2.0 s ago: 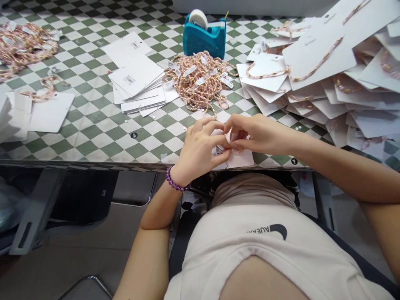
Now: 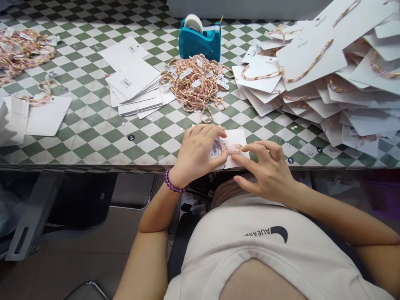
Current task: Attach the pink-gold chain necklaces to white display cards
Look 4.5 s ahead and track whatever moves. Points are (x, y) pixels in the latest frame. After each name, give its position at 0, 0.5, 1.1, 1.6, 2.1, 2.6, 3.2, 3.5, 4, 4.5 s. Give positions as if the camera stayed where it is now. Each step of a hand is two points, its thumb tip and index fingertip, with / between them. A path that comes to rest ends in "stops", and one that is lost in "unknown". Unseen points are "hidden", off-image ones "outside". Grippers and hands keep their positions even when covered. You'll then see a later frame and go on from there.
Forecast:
white display card with necklace attached: (231, 149) (231, 148) (231, 148) (230, 148) (231, 147) (226, 156) (246, 136) (237, 147) (244, 152) (252, 219)
left hand: (225, 150)/(225, 139) (227, 150)/(226, 139) (226, 150)/(226, 136) (226, 149)/(225, 134) (227, 149)/(226, 147) (203, 132)/(205, 113) (230, 156)/(228, 151) (232, 151)/(230, 150) (238, 159)/(232, 157) (237, 206)/(245, 201)
right hand: (237, 176)/(234, 159) (235, 173)/(233, 155) (233, 172)/(231, 152) (236, 172)/(233, 151) (234, 169)/(231, 148) (246, 163)/(240, 161) (251, 155)/(257, 152) (259, 166)/(251, 153) (251, 165)/(254, 156) (267, 211)/(266, 211)

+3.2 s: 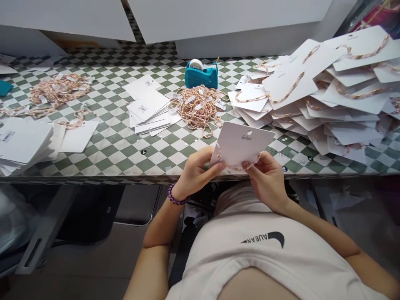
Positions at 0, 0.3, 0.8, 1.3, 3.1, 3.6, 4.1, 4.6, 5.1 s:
white display card with necklace attached: (241, 148) (235, 158) (243, 163) (252, 224) (279, 126) stops
white display card: (148, 105) (148, 105) (148, 105) (148, 105) (148, 105) (154, 105) (154, 106) (139, 93) (147, 93)
pink-gold chain necklace: hidden hidden hidden hidden hidden hidden (201, 129) (210, 141) (245, 0)
left hand: (226, 164)/(224, 160) (227, 160)/(226, 159) (233, 167)/(229, 166) (231, 204)/(237, 200) (154, 117)/(141, 100) (158, 119)/(153, 111) (161, 121)/(154, 107) (130, 95)/(142, 106) (135, 102)/(133, 93)
right hand: (244, 163)/(249, 161) (250, 172)/(243, 162) (245, 172)/(246, 164) (257, 209)/(253, 207) unknown

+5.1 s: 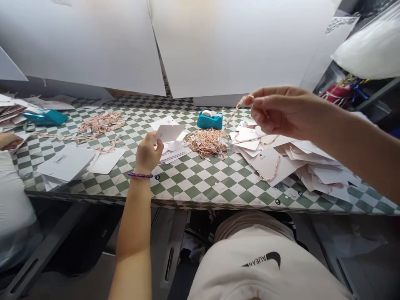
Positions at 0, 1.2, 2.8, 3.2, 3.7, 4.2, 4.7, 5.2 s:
white display card: (170, 133) (170, 133) (217, 154) (224, 163) (223, 163) (219, 163) stops
pink-gold chain necklace: (238, 108) (239, 184) (229, 145) (227, 165) (222, 161) (215, 159) stops
left hand: (161, 139)/(160, 132) (162, 141)/(155, 132) (203, 144)/(205, 144) (212, 151)/(215, 150) (214, 153)/(215, 152) (208, 150)/(208, 154) (220, 155)/(207, 156) (218, 158)/(207, 156)
right hand: (251, 110)/(244, 107) (236, 164)/(233, 159) (252, 122)/(231, 122) (224, 138)/(215, 139) (221, 146)/(218, 149) (214, 156)/(213, 151) (214, 161)/(209, 150) (216, 161)/(209, 147)

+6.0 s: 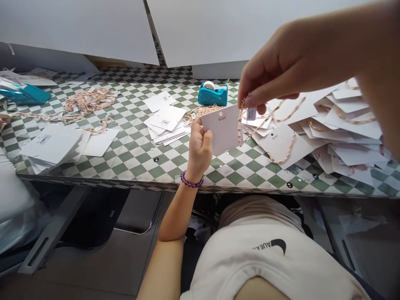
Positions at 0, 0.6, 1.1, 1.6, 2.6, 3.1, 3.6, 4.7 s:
white display card: (223, 129) (234, 140) (237, 144) (237, 142) (241, 145) (242, 143) (244, 146) (247, 149)
pink-gold chain necklace: (241, 123) (239, 132) (238, 140) (237, 154) (238, 157) (236, 155) (238, 157) (242, 165)
left hand: (212, 127)/(208, 115) (219, 132)/(222, 123) (231, 137)/(230, 127) (229, 136)/(229, 125) (222, 132)/(227, 128) (221, 129)/(229, 136) (224, 134)/(225, 147) (233, 140)/(227, 149)
right hand: (244, 103)/(244, 102) (235, 83)/(233, 86) (219, 94)/(218, 100) (242, 112)/(240, 118) (251, 152)/(259, 141) (251, 156)/(258, 144) (254, 158)/(262, 144) (257, 154)/(265, 138)

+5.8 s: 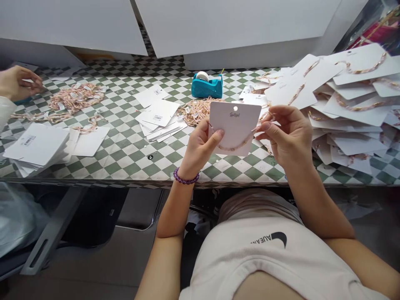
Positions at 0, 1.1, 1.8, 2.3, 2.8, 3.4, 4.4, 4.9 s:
white display card: (234, 128) (237, 129) (237, 129) (232, 128) (263, 138) (287, 151) (286, 154) (262, 162)
pink-gold chain necklace: (236, 147) (240, 144) (240, 143) (235, 143) (238, 143) (246, 153) (247, 159) (239, 170)
left hand: (223, 130)/(224, 123) (232, 136)/(226, 127) (232, 137)/(226, 126) (227, 133)/(223, 118) (207, 117)/(221, 115) (227, 152)/(224, 154) (237, 153)/(231, 154) (251, 181)/(258, 187)
right hand: (260, 127)/(266, 111) (260, 125)/(260, 111) (260, 121)/(258, 119) (250, 127)/(247, 127) (269, 125)/(266, 126) (292, 137)/(287, 139) (272, 136)/(266, 139) unknown

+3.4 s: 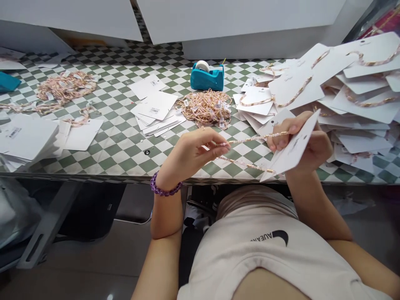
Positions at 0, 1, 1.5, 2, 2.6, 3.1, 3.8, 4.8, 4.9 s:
white display card: (292, 148) (291, 152) (265, 159) (241, 166) (229, 166) (229, 168) (233, 171) stops
pink-gold chain necklace: (249, 150) (249, 157) (241, 168) (236, 164) (228, 162) (228, 165) (230, 168) stops
left hand: (229, 149)/(225, 151) (240, 150)/(234, 151) (254, 180)/(262, 187) (231, 157)/(230, 156) (224, 158)/(220, 156) (223, 166)/(214, 147) (233, 179)/(234, 160) (227, 170)/(233, 161) (227, 171)/(233, 162)
right hand: (299, 134)/(294, 136) (277, 132)/(270, 135) unknown

